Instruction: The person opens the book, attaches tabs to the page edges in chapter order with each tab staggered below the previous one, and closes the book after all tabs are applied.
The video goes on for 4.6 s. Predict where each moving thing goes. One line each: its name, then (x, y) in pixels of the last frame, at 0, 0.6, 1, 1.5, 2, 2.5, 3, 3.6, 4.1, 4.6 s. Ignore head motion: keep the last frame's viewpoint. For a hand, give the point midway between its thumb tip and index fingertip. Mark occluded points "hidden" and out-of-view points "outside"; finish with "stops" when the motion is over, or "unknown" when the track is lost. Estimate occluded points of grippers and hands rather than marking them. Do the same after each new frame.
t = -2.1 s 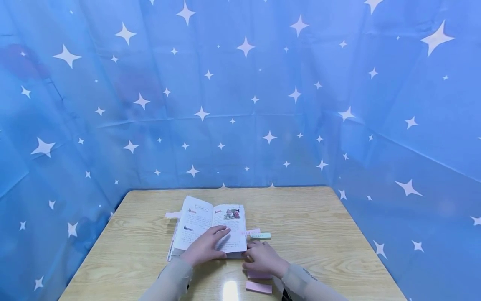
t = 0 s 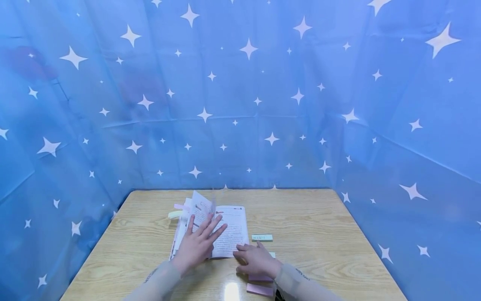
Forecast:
left hand: (225, 235) (214, 243) (216, 240) (217, 234) (217, 231) unknown
right hand: (239, 263) (237, 267) (237, 266) (237, 267) (237, 267) (237, 267) (238, 266) (221, 251) (218, 250) (218, 248)

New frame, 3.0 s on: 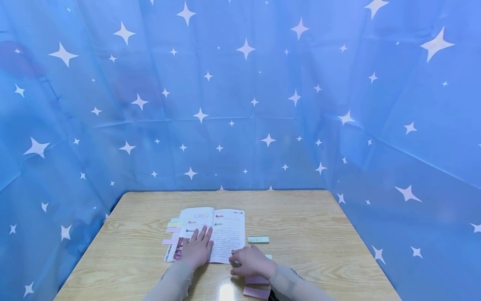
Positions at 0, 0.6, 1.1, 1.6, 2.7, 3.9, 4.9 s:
right hand: (234, 269) (217, 254) (214, 253) (214, 250) (214, 235) (216, 220) (217, 222)

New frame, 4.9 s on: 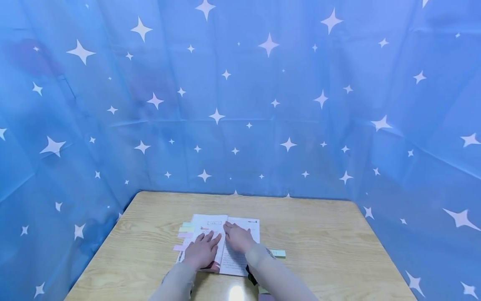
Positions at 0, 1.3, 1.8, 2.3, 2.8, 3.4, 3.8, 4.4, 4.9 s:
right hand: (230, 230) (224, 267) (223, 273) (224, 275) (226, 274) (242, 262) (263, 252) (288, 252) (293, 255)

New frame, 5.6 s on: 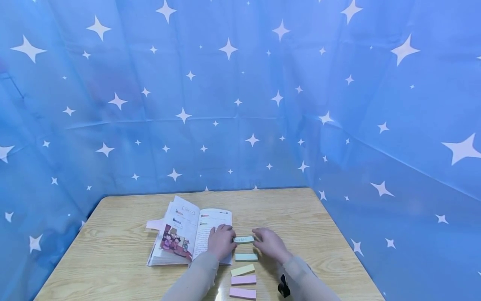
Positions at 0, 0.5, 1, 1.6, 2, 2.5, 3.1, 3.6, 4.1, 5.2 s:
green sticky tab pad: (243, 239) (242, 236) (238, 233) (236, 232) stops
left hand: (242, 242) (239, 237) (236, 233) (234, 233) stops
right hand: (259, 237) (257, 233) (253, 232) (251, 231) (250, 232) (248, 230) (251, 232) (249, 231) (247, 230) (243, 226)

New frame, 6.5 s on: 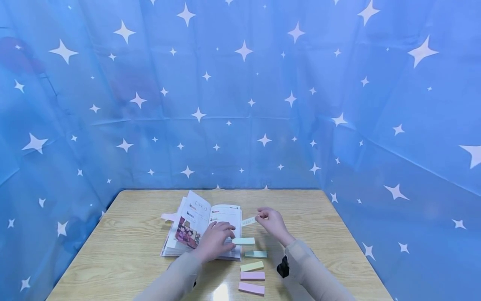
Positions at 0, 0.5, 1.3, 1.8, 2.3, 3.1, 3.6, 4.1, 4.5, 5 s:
green sticky tab pad: (243, 242) (251, 279) (251, 289) (254, 281) stops
green labeled tab: (249, 222) (250, 222) (251, 227) (251, 228) (251, 231) (248, 232) (245, 237) (245, 239) stops
pink sticky tab pad: (253, 275) (253, 275) (255, 274) (257, 269) (258, 265) stops
pink sticky tab pad: (252, 288) (252, 288) (255, 283) (256, 274) stops
left hand: (241, 243) (246, 277) (244, 290) (249, 283) (251, 280) (247, 260) (240, 244) (242, 247) stops
right hand: (263, 220) (266, 221) (267, 225) (267, 227) (266, 229) (263, 233) (259, 236) (258, 238) stops

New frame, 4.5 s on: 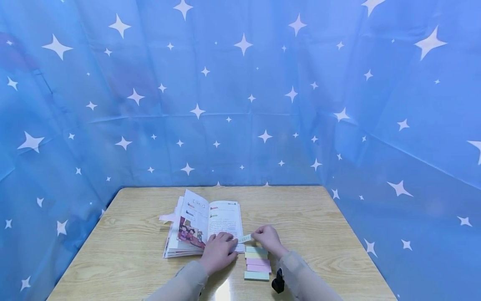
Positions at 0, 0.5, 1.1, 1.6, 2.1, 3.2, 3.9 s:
left hand: (244, 247) (244, 248) (245, 249) (245, 249) (246, 247) (249, 252) (236, 254)
right hand: (258, 237) (258, 238) (252, 238) (247, 242) (247, 243) (247, 243) (234, 240)

